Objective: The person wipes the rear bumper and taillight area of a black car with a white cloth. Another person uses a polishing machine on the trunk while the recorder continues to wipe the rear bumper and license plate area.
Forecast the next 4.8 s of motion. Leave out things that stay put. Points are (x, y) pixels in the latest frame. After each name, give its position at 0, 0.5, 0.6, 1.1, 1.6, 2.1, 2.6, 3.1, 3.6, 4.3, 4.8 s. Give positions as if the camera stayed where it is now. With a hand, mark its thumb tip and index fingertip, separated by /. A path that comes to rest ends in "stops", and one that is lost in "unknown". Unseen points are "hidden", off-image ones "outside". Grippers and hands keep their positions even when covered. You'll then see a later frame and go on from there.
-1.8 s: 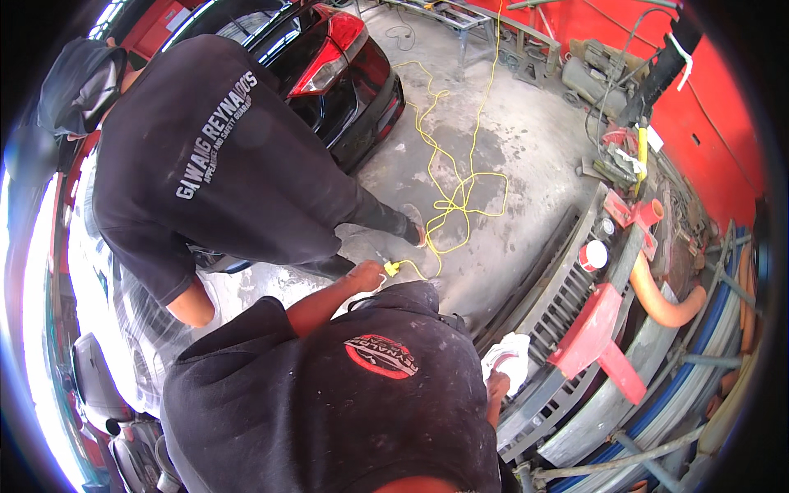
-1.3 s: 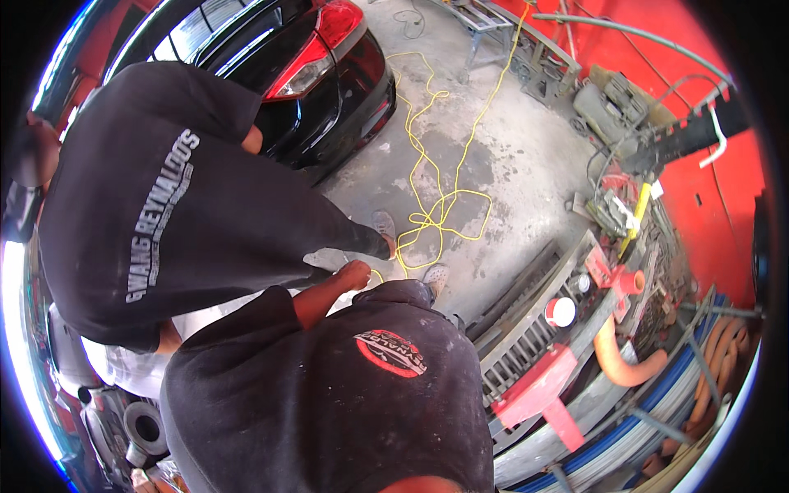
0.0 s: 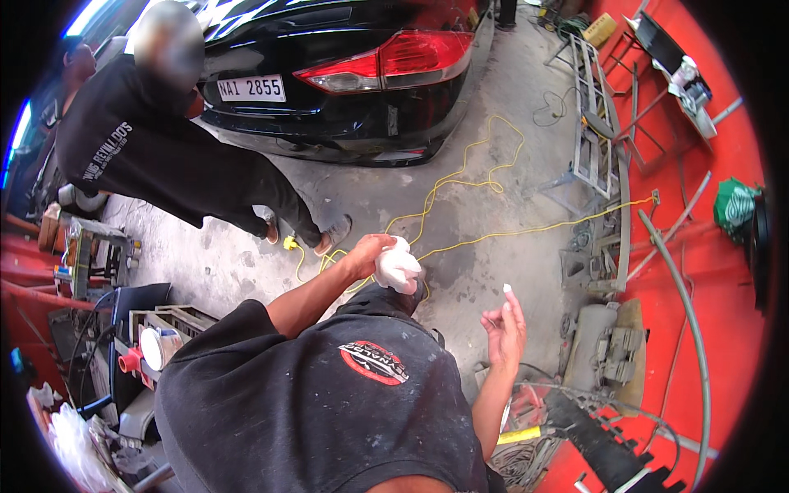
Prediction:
white cloth: (397, 266) (434, 189) (430, 167) (399, 171) (416, 183) (381, 133) (389, 118) (398, 92) (371, 53) (379, 59) (371, 55)
left hand: (395, 242)/(402, 243) (423, 169)/(432, 169) (420, 149)/(429, 148) (382, 161)/(386, 155) (394, 184)/(390, 175) (364, 137)/(364, 132) (385, 121)/(382, 117) (370, 90)/(363, 88) (359, 24)/(350, 24) (359, 25)/(351, 21) (367, 21)/(358, 18)
right hand: (504, 305)/(507, 290) (496, 180)/(484, 161) (491, 155)/(478, 137) (390, 49)/(396, 38) (361, 48)/(367, 35) (396, 121)/(379, 114) (405, 125)/(389, 114) (452, 44)/(437, 40) (465, 61)/(453, 62) outside outside

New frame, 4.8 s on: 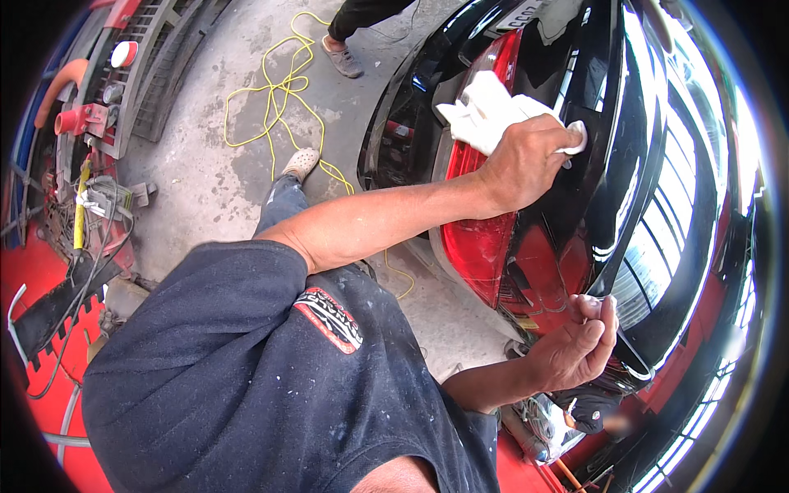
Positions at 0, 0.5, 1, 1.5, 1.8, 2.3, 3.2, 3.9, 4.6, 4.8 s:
white cloth: (496, 115) (485, 108) (477, 125) (483, 106) (501, 103) (476, 134) (493, 133) (482, 129) (544, 94) (470, 116)
left hand: (568, 143)/(579, 131) (588, 114)/(582, 109) (565, 134)/(566, 126) (566, 102)/(560, 94) (578, 135)/(580, 127) (573, 145)/(580, 143) (589, 150)/(592, 141) (581, 130)/(582, 122) (581, 92)/(577, 86) (578, 126)/(572, 114)
right hand: (598, 336)/(609, 304) (582, 334)/(593, 303) (564, 339)/(574, 310) (555, 327)/(563, 300) (539, 329)/(547, 305) (532, 316)/(539, 294) (520, 303)/(523, 277) (512, 304)/(516, 278) (494, 306)/(499, 280) (483, 309)/(489, 284)

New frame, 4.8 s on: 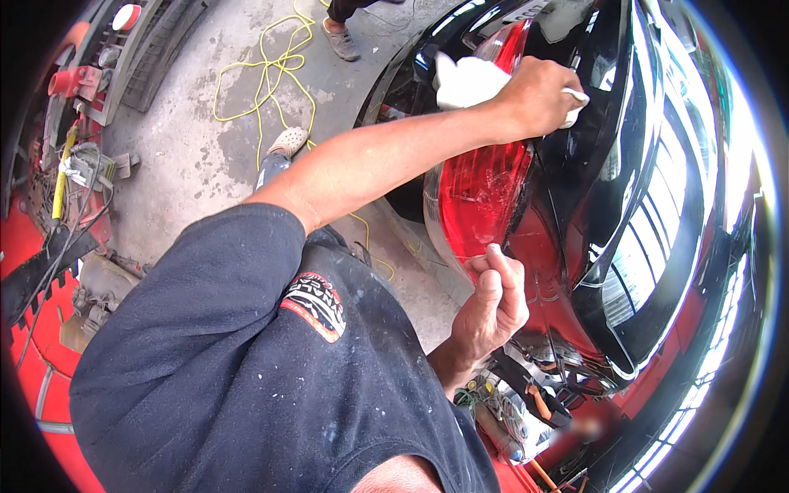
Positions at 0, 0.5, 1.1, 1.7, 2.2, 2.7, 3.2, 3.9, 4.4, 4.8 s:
white cloth: (472, 83) (491, 92) (442, 112) (475, 103) (463, 127) (511, 67) (504, 80) (502, 59) (496, 76) (499, 79)
left hand: (581, 97)/(575, 88) (555, 135)/(563, 128) (569, 78)/(570, 70) (548, 149)/(553, 146) (555, 76)/(556, 76) (547, 94)/(559, 86) (554, 81)/(565, 79) (566, 79)/(578, 75) (549, 94)/(562, 97) (564, 84)/(582, 84)
right hand: (489, 274)/(493, 248) (486, 284)/(494, 265) (489, 280)/(497, 263) (484, 279)/(491, 261) (478, 289)/(485, 272) (470, 272)/(478, 255) (473, 268)/(480, 252) (480, 271)/(490, 253) (471, 266)/(479, 248) (467, 267)/(476, 250)

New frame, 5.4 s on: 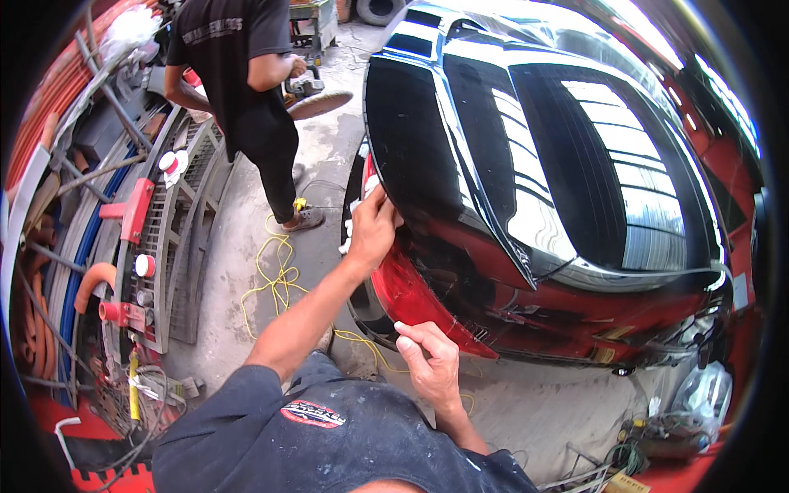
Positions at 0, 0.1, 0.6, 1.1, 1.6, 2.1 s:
white cloth: (355, 214) (361, 246) (359, 217) (362, 240) (374, 243) (363, 238)
left hand: (389, 191)/(401, 182) (384, 174)/(396, 165) (393, 198)/(403, 191) (380, 175)/(393, 169) (384, 173)/(397, 171) (381, 176)/(392, 162)
right hand: (404, 339)/(402, 325) (404, 338)/(402, 324) (403, 338)/(401, 324) (397, 341)/(397, 326) (396, 343)/(396, 328) (380, 326)/(381, 313)

